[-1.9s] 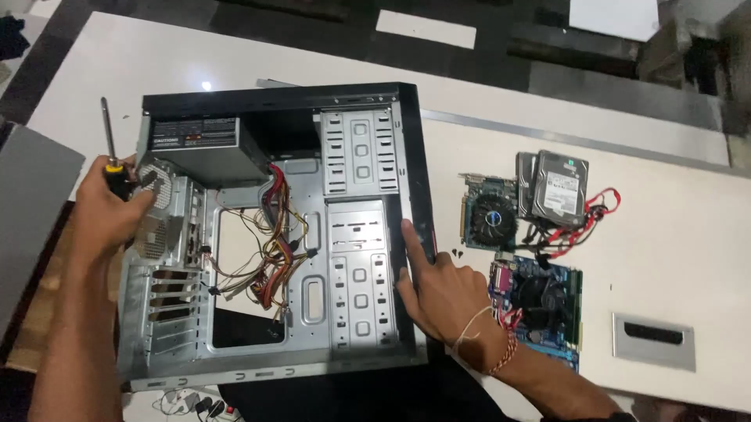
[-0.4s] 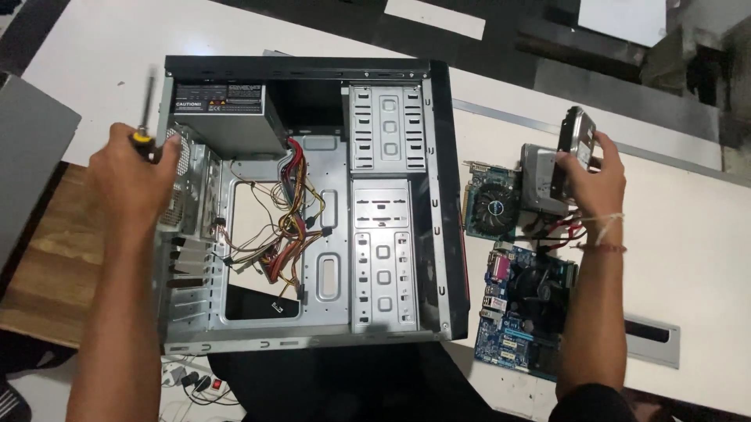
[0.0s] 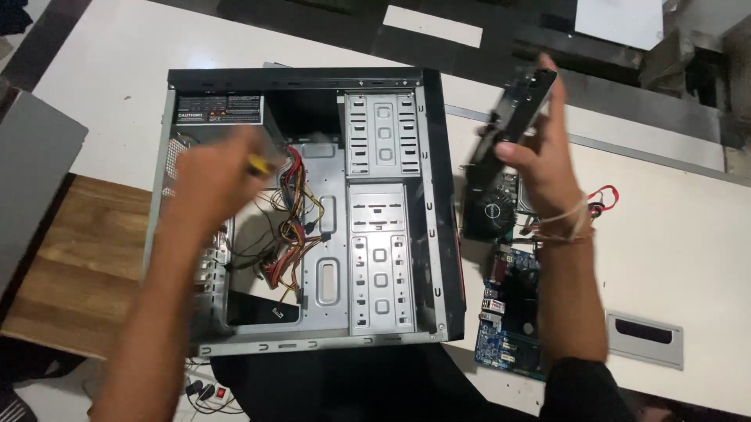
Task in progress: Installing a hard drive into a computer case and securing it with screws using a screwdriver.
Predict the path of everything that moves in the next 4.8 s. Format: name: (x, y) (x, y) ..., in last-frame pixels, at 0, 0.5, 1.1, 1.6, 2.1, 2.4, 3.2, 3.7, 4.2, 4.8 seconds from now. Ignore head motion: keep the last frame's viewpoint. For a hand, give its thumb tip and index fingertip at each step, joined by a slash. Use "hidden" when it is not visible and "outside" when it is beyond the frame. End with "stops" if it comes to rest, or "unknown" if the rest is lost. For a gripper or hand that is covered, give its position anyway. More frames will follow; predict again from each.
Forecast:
hard drive with blue circuit board: (512, 131) (390, 154) (371, 166) (369, 207) (331, 167) (333, 171) (317, 159) (326, 160) (328, 168) (333, 158)
black and yellow screwdriver: (258, 166) (291, 196) (301, 203) (304, 210) (250, 192) (257, 195) (242, 190) (250, 185) (257, 188) (258, 185)
left hand: (278, 174)/(263, 151) (330, 205)/(318, 178) (332, 200)/(312, 150) (345, 213)/(344, 190) (296, 171)/(282, 163) (304, 176)/(286, 166) (286, 169)/(267, 157) (277, 154)/(284, 178) (281, 156)/(288, 154) (264, 153)/(281, 141)
right hand: (500, 147)/(545, 60) (383, 167)/(405, 90) (377, 201)/(347, 127) (376, 232)/(338, 185) (388, 212)/(347, 152) (361, 185)/(353, 153) (360, 190)/(364, 129) (360, 203)/(367, 129) (360, 188)/(362, 154) (370, 175)/(376, 150)

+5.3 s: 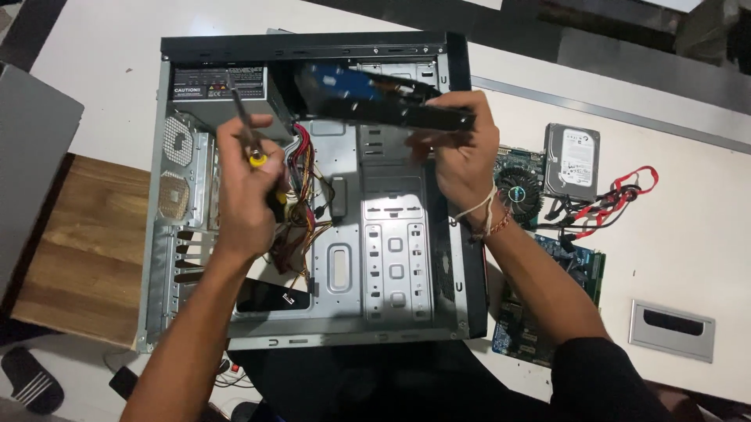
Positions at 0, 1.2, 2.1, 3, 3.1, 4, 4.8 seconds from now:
hard drive with blue circuit board: (381, 101) (345, 146) (355, 164) (352, 157) stops
black and yellow screwdriver: (256, 157) (268, 203) (269, 207) (269, 200) (267, 198) (273, 200) (269, 193)
left hand: (275, 158)/(269, 121) (304, 182)/(285, 178) (326, 185)/(299, 194) (322, 182)/(294, 193) (321, 183)/(292, 202) (320, 193)/(291, 202) (316, 179)/(291, 190)
right hand: (422, 117)/(426, 104) (389, 157)/(397, 144) (494, 234)/(493, 227) (481, 263)/(482, 258) (480, 261)/(482, 258) (515, 186)/(509, 188) (490, 256)/(496, 251)

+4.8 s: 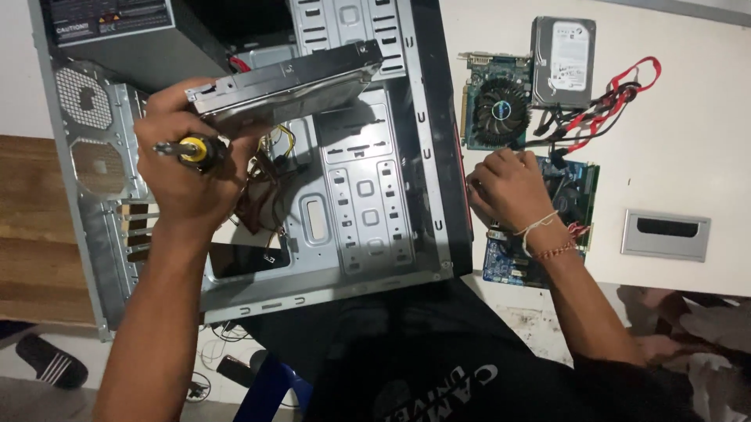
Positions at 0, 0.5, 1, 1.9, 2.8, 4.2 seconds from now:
black and yellow screwdriver: (192, 150) (187, 150) (185, 148) (184, 148) (179, 143) (179, 144)
small black screw: hidden hidden hidden (538, 176) hidden (561, 186)
left hand: (250, 124)/(219, 142) (257, 119)/(218, 132) (257, 124)/(207, 124) (256, 119)/(206, 126) (260, 122)/(192, 114) (259, 120)/(199, 120)
right hand: (474, 185)/(480, 179) (474, 197)/(472, 193) (466, 209)/(463, 195) (541, 174)/(532, 181) (464, 202)/(470, 199) (558, 185)/(552, 186)

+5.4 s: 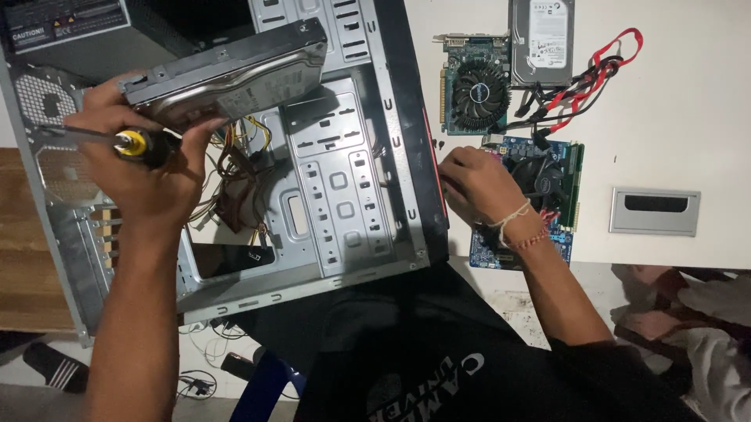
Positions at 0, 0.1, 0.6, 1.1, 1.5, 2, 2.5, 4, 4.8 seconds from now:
hard drive with blue circuit board: (227, 77) (225, 77) (221, 75) (221, 76) (220, 76) (223, 77) (224, 80) (231, 95) (255, 79)
black and yellow screwdriver: (130, 143) (126, 144) (123, 144) (122, 143) (122, 143) (124, 142) (84, 112) (180, 104) (229, 86)
small black screw: hidden hidden hidden hidden (455, 159) (457, 167) (385, 73) outside outside
left hand: (218, 118)/(143, 111) (220, 115)/(137, 111) (215, 115)/(135, 113) (212, 115)/(134, 114) (214, 115)/(138, 113) (215, 113)/(134, 112) (204, 121)/(105, 98) (236, 119)/(219, 82) (276, 98)/(264, 60)
right hand: (440, 182)/(435, 173) (440, 189)/(438, 180) (436, 197)/(435, 187) (433, 194)/(431, 180) (459, 164)/(463, 152) (456, 174)/(476, 145) (394, 80)/(390, 68) outside outside

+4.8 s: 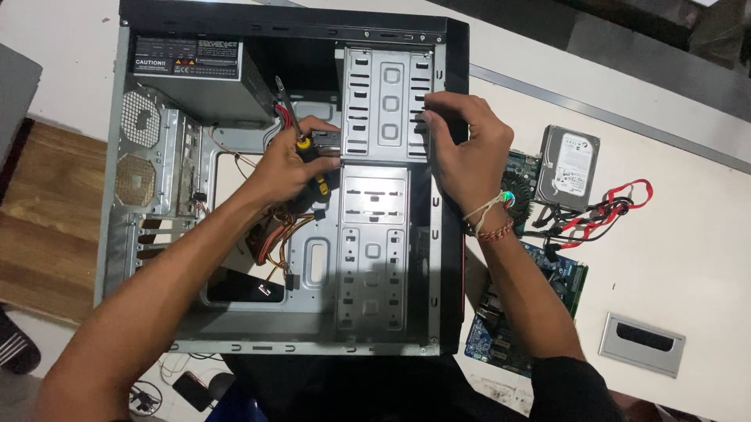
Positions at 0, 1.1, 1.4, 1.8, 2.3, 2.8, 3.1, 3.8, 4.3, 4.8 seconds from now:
small black screw: (425, 107) (422, 109) (421, 108) (420, 111) (419, 110) (411, 122) (409, 141) hidden hidden hidden
left hand: (339, 163)/(340, 131) (338, 161)/(340, 127) (339, 169)/(342, 135) (334, 177)/(336, 143) (336, 173)/(339, 141) (333, 171)/(335, 139) (335, 173)/(338, 139) (335, 169)/(340, 138) stops
right hand: (429, 109)/(429, 91) (427, 111)/(427, 95) (427, 111)/(428, 95) (425, 111)/(425, 97) (425, 111)/(424, 98) (419, 125)/(413, 109) (422, 140)/(407, 136) (419, 137)/(403, 130) (427, 141)/(400, 119) (427, 143)/(400, 119)

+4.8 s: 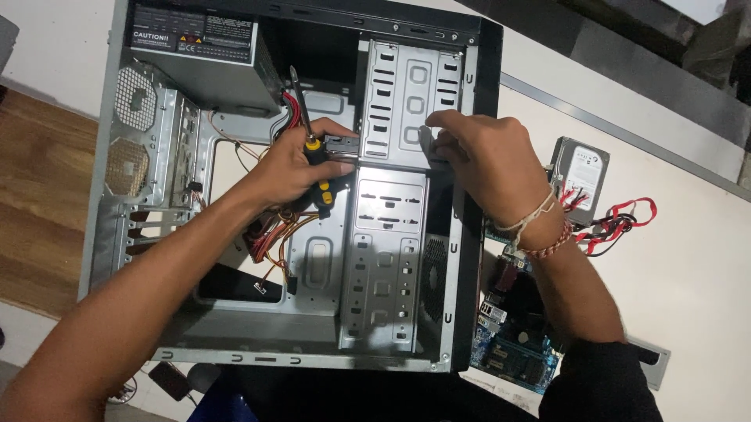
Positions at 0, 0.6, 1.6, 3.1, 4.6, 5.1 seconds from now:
black and yellow screwdriver: (313, 145) (314, 144) (313, 143) (312, 142) (439, 409) (493, 138)
left hand: (347, 167)/(356, 135) (348, 172)/(356, 138) (347, 170)/(358, 130) (338, 172)/(341, 148) (347, 167)/(352, 139) (341, 170)/(354, 127)
right hand: (452, 151)/(427, 123) (444, 146)/(430, 140) (443, 152)/(433, 143) (291, 110)/(307, 100) (444, 396)/(429, 381) (462, 153)/(472, 138)

